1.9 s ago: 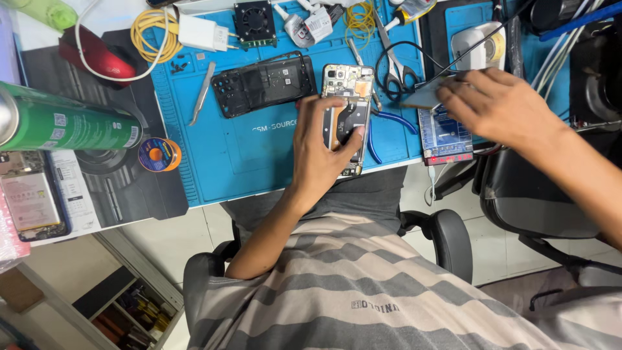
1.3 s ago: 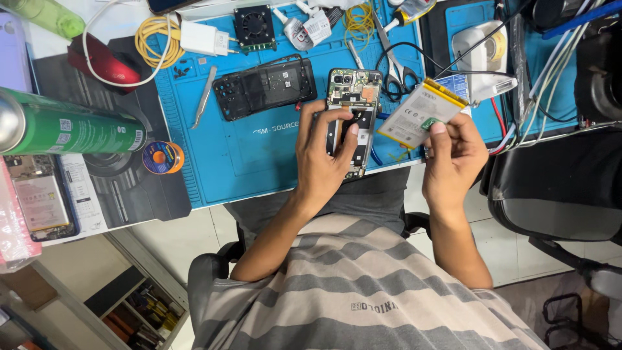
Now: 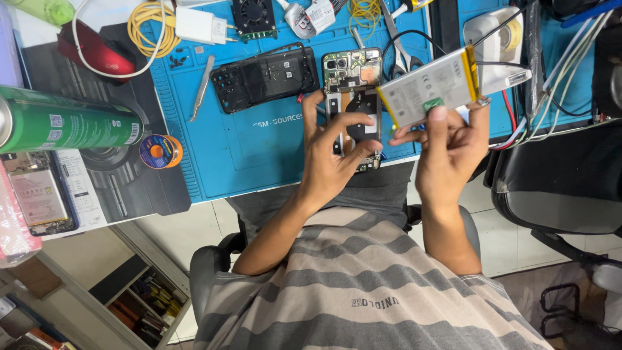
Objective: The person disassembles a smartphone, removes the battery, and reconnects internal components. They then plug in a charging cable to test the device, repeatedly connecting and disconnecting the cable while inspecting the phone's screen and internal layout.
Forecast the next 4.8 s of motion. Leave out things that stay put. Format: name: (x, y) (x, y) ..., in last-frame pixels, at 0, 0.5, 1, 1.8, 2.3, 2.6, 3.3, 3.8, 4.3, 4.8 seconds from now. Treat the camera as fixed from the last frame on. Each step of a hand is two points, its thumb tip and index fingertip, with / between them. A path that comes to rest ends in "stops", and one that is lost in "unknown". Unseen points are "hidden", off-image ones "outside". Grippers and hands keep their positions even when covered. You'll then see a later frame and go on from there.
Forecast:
opened smartphone: (353, 110) (357, 115) (355, 114) (327, 123) (327, 123) (319, 128) (333, 122) (341, 126) (346, 122) (348, 116)
silver phone battery with yellow edges: (429, 89) (459, 80) (417, 100) (371, 103) (355, 106) (349, 110) (350, 121) (350, 128) (354, 130) (351, 133)
small strip of yellow tape: (387, 142) (377, 134) (352, 133) hidden hidden (202, 119) stops
left hand: (378, 143)/(366, 123) (364, 133)/(362, 132) (347, 135)/(350, 129) (236, 144)/(237, 132) (219, 141)/(180, 111) (310, 151)/(300, 118) (318, 149)/(307, 113) (325, 152)/(314, 116) (330, 151)/(320, 113) (331, 149)/(321, 109)
right hand: (439, 110)/(452, 87) (462, 100)/(471, 88) (424, 117)/(438, 114) (374, 115)/(391, 99) (357, 122)/(372, 103) (352, 125)/(374, 106) (364, 124)/(370, 110) (364, 127)/(365, 115) (369, 112)/(368, 109) (366, 118)/(368, 110)

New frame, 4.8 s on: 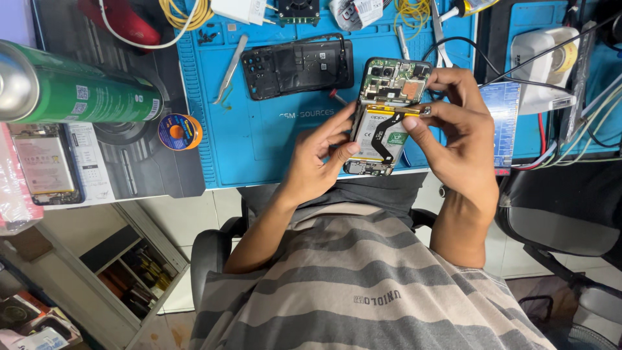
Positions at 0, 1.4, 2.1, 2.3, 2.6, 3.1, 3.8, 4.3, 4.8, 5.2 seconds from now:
opened smartphone: (387, 117) (386, 128) (380, 130) (380, 129) (383, 132) (384, 134) (364, 138) (363, 136) (367, 137) (370, 138)
silver phone battery with yellow edges: (383, 133) (380, 147) (377, 150) (377, 150) (377, 151) (378, 153) (365, 157) (363, 155) (360, 156) (358, 156)
left hand: (357, 146)/(352, 102) (362, 145)/(351, 125) (365, 136)/(356, 123) (365, 135)/(357, 124) (370, 140)/(360, 126) (370, 142)/(362, 125) (368, 130)/(362, 116) (372, 128)/(363, 113) (378, 135)/(366, 120) (379, 139)/(366, 124)
right hand: (403, 120)/(406, 112) (404, 135)/(438, 115) (407, 137)/(413, 109) (401, 144)/(413, 107) (394, 135)/(408, 112) (391, 135)/(408, 120) (403, 133)/(395, 111) (388, 137)/(391, 107) (390, 137)/(402, 112) (393, 141)/(406, 113)

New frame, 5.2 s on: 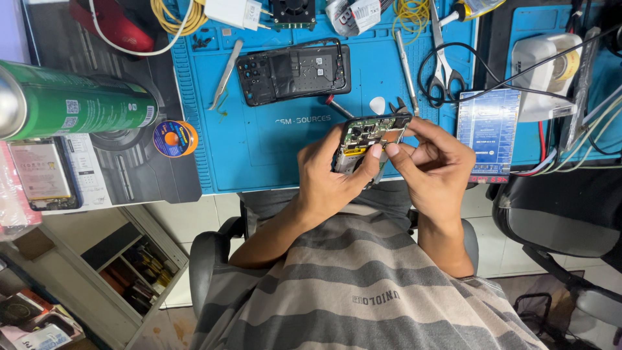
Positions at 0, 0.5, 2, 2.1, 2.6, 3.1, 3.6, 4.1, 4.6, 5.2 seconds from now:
opened smartphone: (369, 148) (367, 150) (434, 154) (435, 152) (439, 150) (415, 136) (412, 125) (377, 68) (360, 48) (356, 42)
silver phone battery with yellow edges: (358, 162) (355, 162) (433, 167) (434, 165) (440, 166) (418, 152) (417, 139) (383, 83) (366, 65) (365, 64)
white charging cable: hidden hidden (453, 193) (453, 195) (453, 191) (453, 197) (443, 189) (409, 154) (401, 144) (400, 140)
left hand: (379, 147)/(367, 131) (379, 150)/(360, 140) (440, 133)/(449, 118) (440, 128)/(451, 114) (444, 134)/(462, 114) (411, 114)/(428, 92) (401, 119)/(409, 81) (417, 126)/(377, 32) (404, 103)/(372, 26) (405, 107)/(370, 34)
right hand: (394, 147)/(408, 118) (390, 151)/(402, 124) (447, 190)/(465, 188) (446, 187)/(462, 186) (447, 183)/(460, 182) (451, 187)/(461, 188) (441, 200)/(450, 183) (410, 159)/(418, 146) (399, 150)/(408, 139) (400, 144)/(418, 135)

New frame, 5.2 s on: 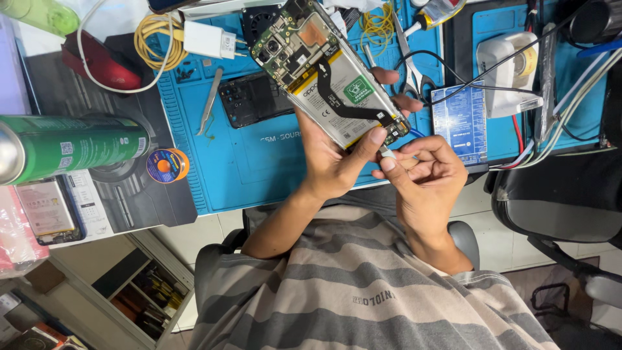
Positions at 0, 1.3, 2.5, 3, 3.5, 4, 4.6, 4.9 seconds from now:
opened smartphone: (330, 78) (335, 82) (372, 147) (407, 168) (434, 115) (416, 76) (393, 76) (389, 73)
silver phone battery with yellow edges: (341, 95) (344, 102) (375, 162) (412, 181) hidden hidden hidden hidden
white charging cable: (387, 155) (391, 165) (397, 229) (411, 223) (424, 216) (411, 177) (393, 170) (391, 168)
left hand: (382, 129)/(342, 69) (371, 143)/(317, 60) (382, 194)/(368, 115) (387, 196)/(400, 127) (420, 157)/(394, 90) (397, 115)/(389, 69) (387, 114)/(376, 75) (385, 110)/(373, 74)
right hand: (387, 159)/(403, 149) (493, 172)/(446, 120) outside (402, 241)/(432, 213) (457, 180)/(459, 151) (455, 137)/(440, 113) (429, 132)/(414, 112) (423, 132)/(411, 108)

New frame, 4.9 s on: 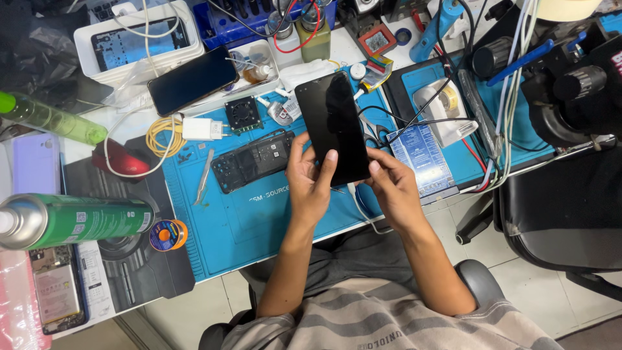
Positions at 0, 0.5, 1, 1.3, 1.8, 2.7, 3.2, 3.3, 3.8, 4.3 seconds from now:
opened smartphone: (332, 128) (325, 121) (342, 126) (338, 126) (334, 126) (335, 125) (336, 127) (337, 127) (330, 123) (338, 168)
white charging cable: (355, 196) (357, 184) (370, 188) (370, 187) (374, 186) (375, 184) (377, 185) (378, 187) (405, 213) (478, 212)
left hand: (334, 152)/(321, 131) (328, 148)/(310, 127) (352, 159)/(327, 128) (349, 159)/(324, 131) (348, 158)/(322, 131) (348, 157)/(323, 132) (351, 159)/(325, 133) (351, 160)/(325, 135) (328, 157)/(330, 115) (287, 152)/(392, 144)
right hand: (373, 165)/(361, 150) (356, 194)/(358, 182) (369, 196)/(373, 191) (369, 192)/(373, 186) (367, 185)/(376, 176) (364, 177)/(377, 172) (364, 177)/(378, 173) (366, 177)/(379, 174) (392, 200)/(404, 198) (475, 211)/(482, 212)

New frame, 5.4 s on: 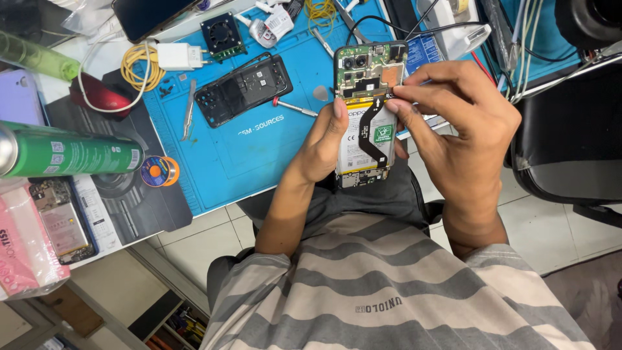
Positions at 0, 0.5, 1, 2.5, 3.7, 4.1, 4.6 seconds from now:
opened smartphone: (369, 115) (367, 111) (352, 102) (313, 127) (338, 102) (346, 102) (389, 119)
silver phone battery with yellow edges: (367, 133) (370, 130) (356, 120) (330, 137) (355, 119) (355, 119) hidden
left hand: (337, 100)/(393, 104) (354, 114)/(372, 110) (322, 102)/(378, 74) (279, 160)/(321, 84) (338, 93)/(352, 75) (357, 90)/(360, 75) (388, 128)/(376, 98)
right hand: (390, 100)/(399, 83) (388, 97)/(396, 79) (402, 101)/(413, 71) (381, 148)/(384, 130) (391, 140)/(392, 132) (378, 144)/(381, 136) (390, 140)/(391, 121)

